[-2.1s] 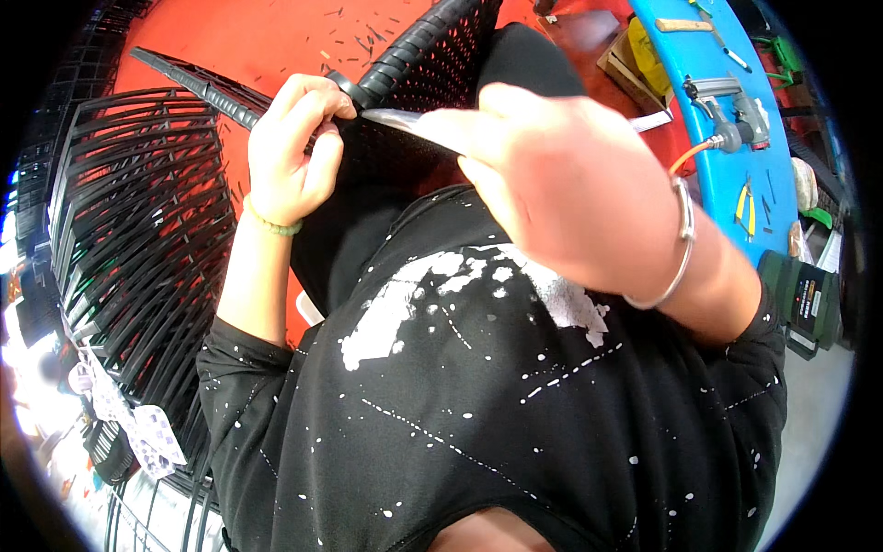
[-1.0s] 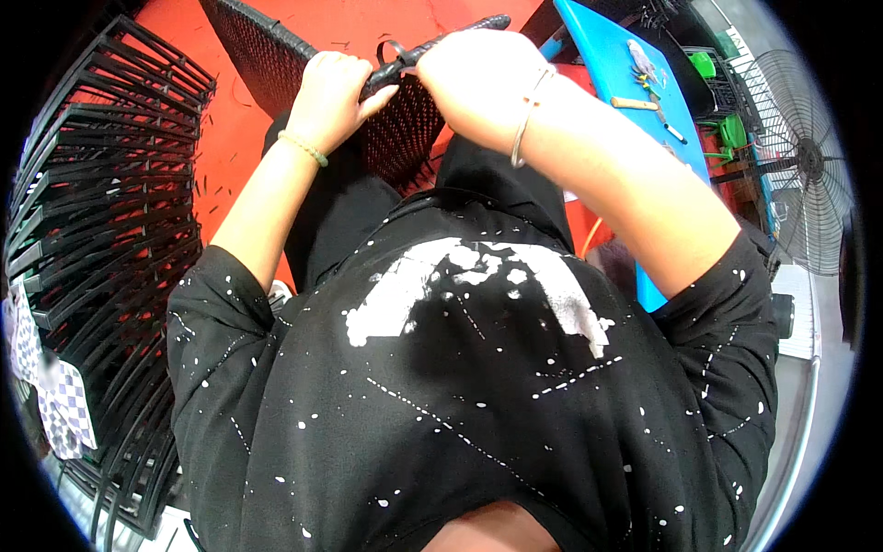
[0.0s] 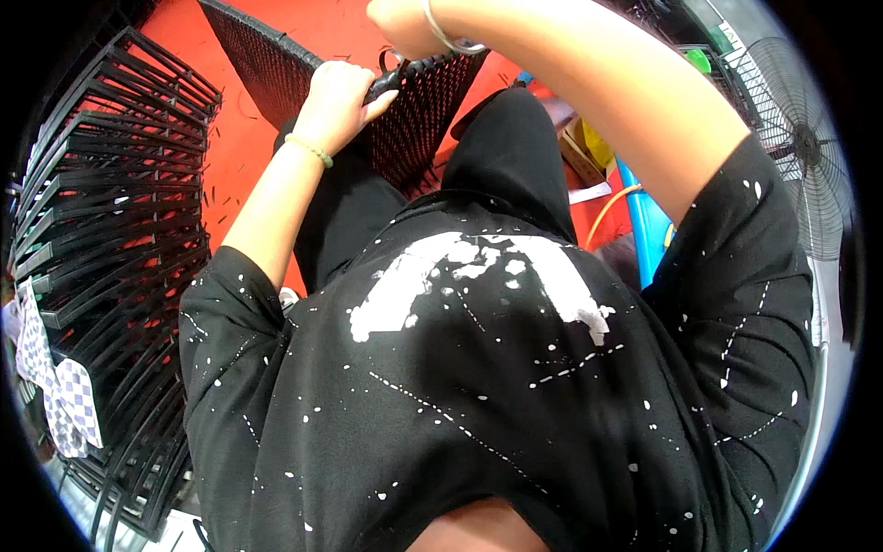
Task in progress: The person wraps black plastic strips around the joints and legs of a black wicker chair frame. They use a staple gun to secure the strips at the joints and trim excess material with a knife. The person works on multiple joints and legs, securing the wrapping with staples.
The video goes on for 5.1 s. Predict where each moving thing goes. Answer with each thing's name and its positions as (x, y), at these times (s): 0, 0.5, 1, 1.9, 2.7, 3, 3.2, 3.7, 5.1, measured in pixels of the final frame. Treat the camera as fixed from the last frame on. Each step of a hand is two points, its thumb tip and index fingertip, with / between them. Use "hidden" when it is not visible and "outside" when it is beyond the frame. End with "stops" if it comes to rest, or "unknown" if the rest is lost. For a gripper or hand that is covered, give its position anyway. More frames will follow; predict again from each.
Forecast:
black wicker chair frame: (393, 113) (389, 120) (395, 133) (418, 161) (406, 135) (399, 121) (409, 118) (381, 123) (390, 127)
black plastic strip: (386, 58) (386, 58) (386, 58) (386, 58) (376, 108) (348, 91) (350, 88) (328, 99) (362, 83)
flat metal weaving tool: hidden hidden (408, 39) (418, 114) (633, 176) (674, 269) (667, 302) (664, 307) (688, 264)
left hand: (389, 95)/(364, 87) (383, 104)/(358, 98) (393, 118)/(369, 111) (423, 174)/(398, 164) (383, 127)/(382, 110) (323, 109)/(324, 103) (310, 87)/(313, 75) (300, 100)/(302, 90) (367, 111)/(362, 100)
right hand: (434, 56)/(433, 51) (425, 54)/(427, 55) (391, 28)/(418, 17) (344, 82)/(380, 79) (587, 82)/(602, 125) (683, 206)/(673, 226) (688, 264)/(682, 281) (671, 273)/(684, 294) (667, 286)/(689, 308)

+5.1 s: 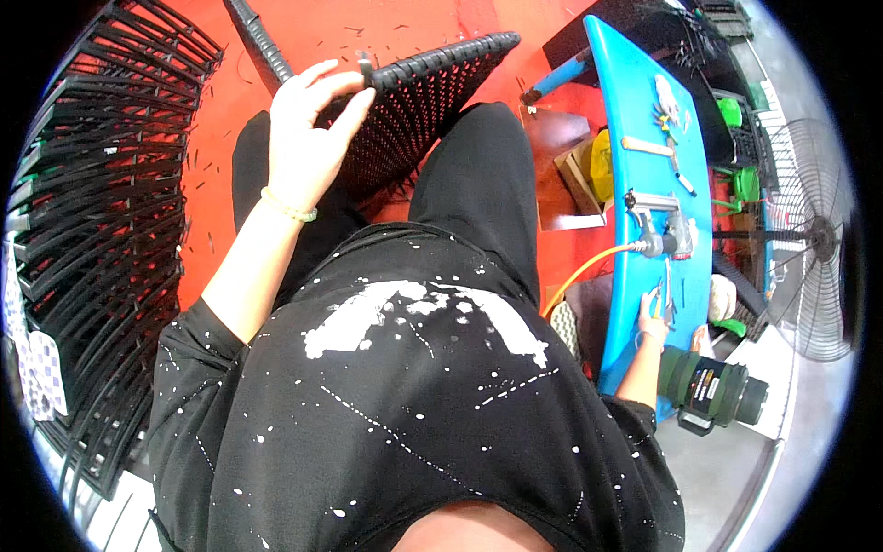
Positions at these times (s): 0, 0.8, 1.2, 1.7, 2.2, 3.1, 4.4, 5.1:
black wicker chair frame: (386, 117) (387, 93) (388, 89) (387, 86) (387, 87) (373, 122) (382, 118) (391, 100)
black plastic strip: (362, 72) (387, 107) (409, 104) (407, 103) (387, 123) (357, 77) (341, 62) (382, 136)
yellow-handled cutters: (655, 304) (521, 186) (477, 142) (463, 134) (658, 125) (680, 310) (677, 309) hidden
left hand: (363, 97)/(358, 83) (381, 119)/(386, 104) (383, 126)/(390, 112) (382, 128)/(389, 118) (371, 124)/(375, 123) (358, 78)/(375, 74) (347, 29)/(355, 21) (345, 160)/(361, 133)
right hand: (643, 295)/(661, 317) (492, 205)/(500, 156) (473, 182)/(483, 150) (462, 170)/(471, 148) (659, 136)/(621, 110) (677, 295)/(670, 306) (670, 294)/(664, 308) (667, 292)/(684, 312)

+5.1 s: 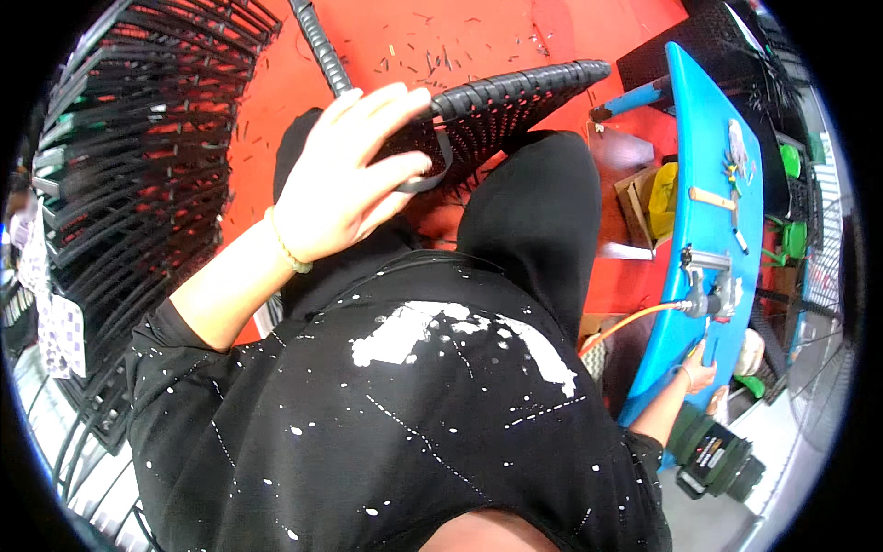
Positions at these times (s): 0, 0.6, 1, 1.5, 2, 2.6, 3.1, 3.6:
black wicker chair frame: (455, 121) (405, 134) (401, 128) (381, 126) (386, 126) (395, 116) stops
black plastic strip: (441, 163) (418, 201) (423, 192) (406, 196) (418, 197) (427, 191) (429, 193) (422, 198)
left hand: (398, 182)/(418, 156) (376, 187)/(377, 182) (376, 193)/(383, 188) (372, 199)/(378, 193) (380, 197)/(382, 187) (396, 203)/(397, 182) (389, 201)/(390, 184) (385, 202)/(387, 190)
right hand: (701, 341)/(712, 363) (483, 164)/(478, 128) (477, 160)/(457, 113) (453, 130)/(453, 103) (468, 127)/(457, 100) (475, 120)/(443, 95) (470, 137)/(470, 105) (453, 135)/(462, 129)

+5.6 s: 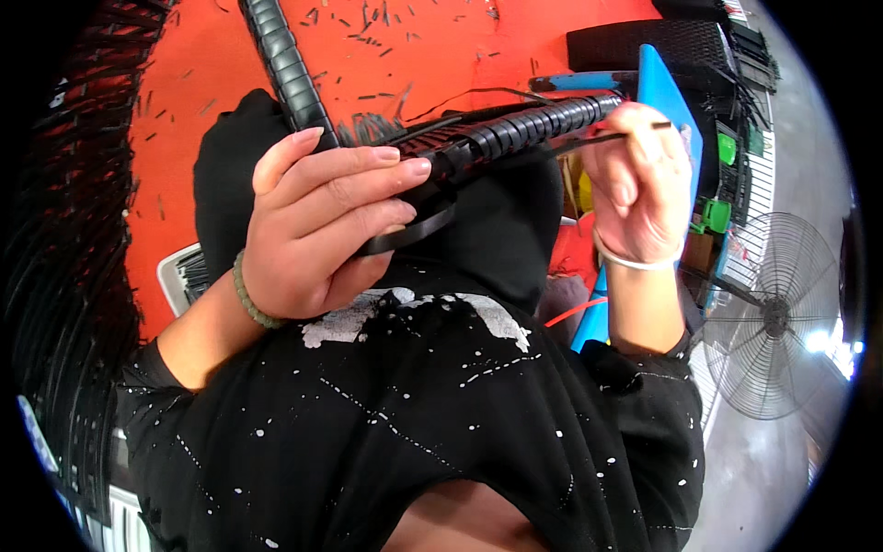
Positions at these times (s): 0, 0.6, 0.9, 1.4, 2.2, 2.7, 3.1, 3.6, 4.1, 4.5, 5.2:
black wicker chair frame: (441, 152) (417, 155) (417, 155) (420, 148) (430, 164) (405, 155) (398, 158) (385, 167) (382, 167) (384, 168) (406, 164)
black plastic strip: (421, 229) (411, 227) (411, 229) (398, 168) (446, 242) (501, 181) (487, 185) (484, 127) (433, 126) (451, 127) (475, 105)
left hand: (370, 235)/(390, 209) (367, 235)/(381, 206) (372, 224)/(387, 199) (351, 157)/(389, 110) (397, 242)/(421, 203) (400, 171)/(408, 129) (370, 181)/(382, 138) (352, 188)/(367, 148) (356, 184)/(372, 154) (366, 176)/(380, 146) (381, 152)/(397, 145)
right hand: (619, 137)/(590, 119) (448, 150)/(476, 110) (446, 149)/(477, 125) (460, 151)/(483, 131) (469, 270)/(485, 222) (496, 192)/(509, 167) (493, 189)/(502, 164) (498, 151)/(499, 125) (421, 164)/(457, 120) (444, 146)/(485, 110) (465, 124)/(492, 103)

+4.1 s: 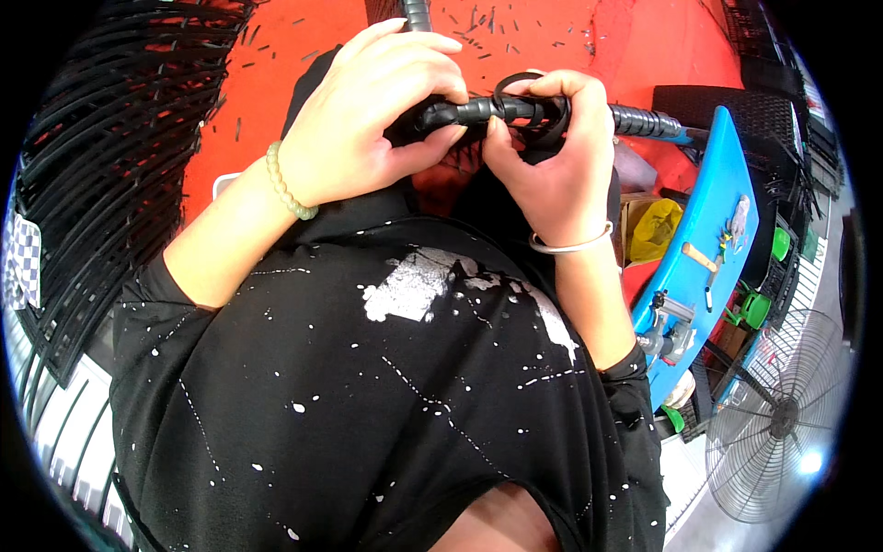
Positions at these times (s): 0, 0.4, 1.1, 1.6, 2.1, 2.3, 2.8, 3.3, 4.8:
black wicker chair frame: (462, 113) (464, 114) (483, 116) (486, 116) (497, 113) (517, 116) (575, 187) (583, 188) (577, 183)
black plastic strip: (513, 83) (527, 88) (553, 82) (554, 78) (567, 74) (592, 83) (637, 135) stops
left hand: (436, 124)/(457, 95) (447, 115)/(466, 89) (466, 89)/(480, 93) (453, 76)/(475, 85) (470, 66)/(472, 70) (513, 84)/(495, 78) (556, 170)/(563, 167) (563, 163)/(578, 167) (530, 205)/(563, 178)
right hand: (497, 123)/(535, 91) (519, 114)/(560, 89) (542, 104)/(568, 91) (555, 95)/(566, 85) (557, 78)/(576, 69) (584, 73)/(609, 63) (649, 128)/(663, 112) (560, 231)/(598, 205) (536, 224)/(583, 208)

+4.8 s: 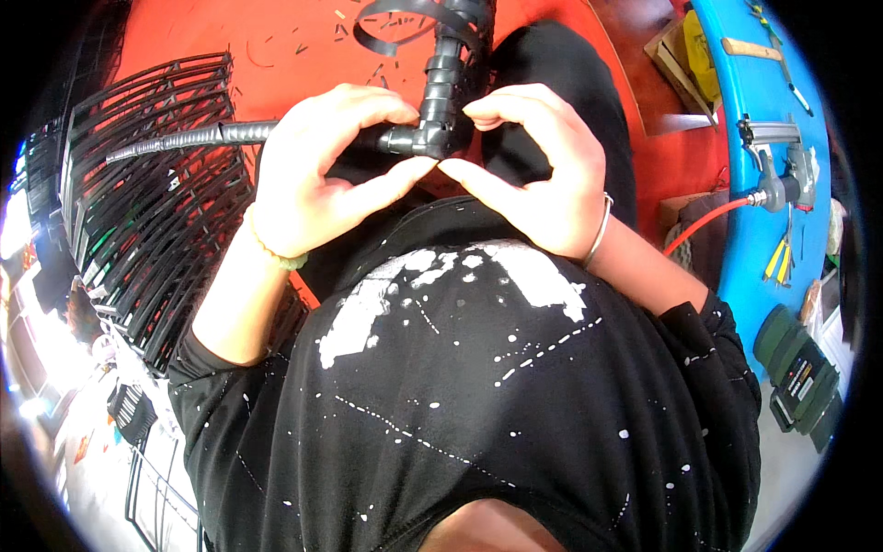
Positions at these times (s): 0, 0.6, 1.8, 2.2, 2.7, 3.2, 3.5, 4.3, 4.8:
black wicker chair frame: (444, 97) (437, 94) (435, 94) (436, 91) (436, 91) (432, 90) (428, 90) (416, 16) (416, 50)
left hand: (420, 163)/(409, 116) (415, 160)/(407, 114) (387, 143)/(392, 107) (385, 146)/(390, 109) (404, 155)/(399, 110) (412, 158)/(401, 110) (409, 159)/(397, 113) (338, 128)/(334, 99) (344, 131)/(337, 102)
right hand: (454, 169)/(475, 114) (445, 165)/(464, 121) (456, 141)/(466, 120) (447, 136)/(464, 113) (447, 164)/(462, 116) (434, 162)/(455, 119) (430, 166)/(454, 116) (426, 134)/(445, 100) (786, 206)/(784, 205)

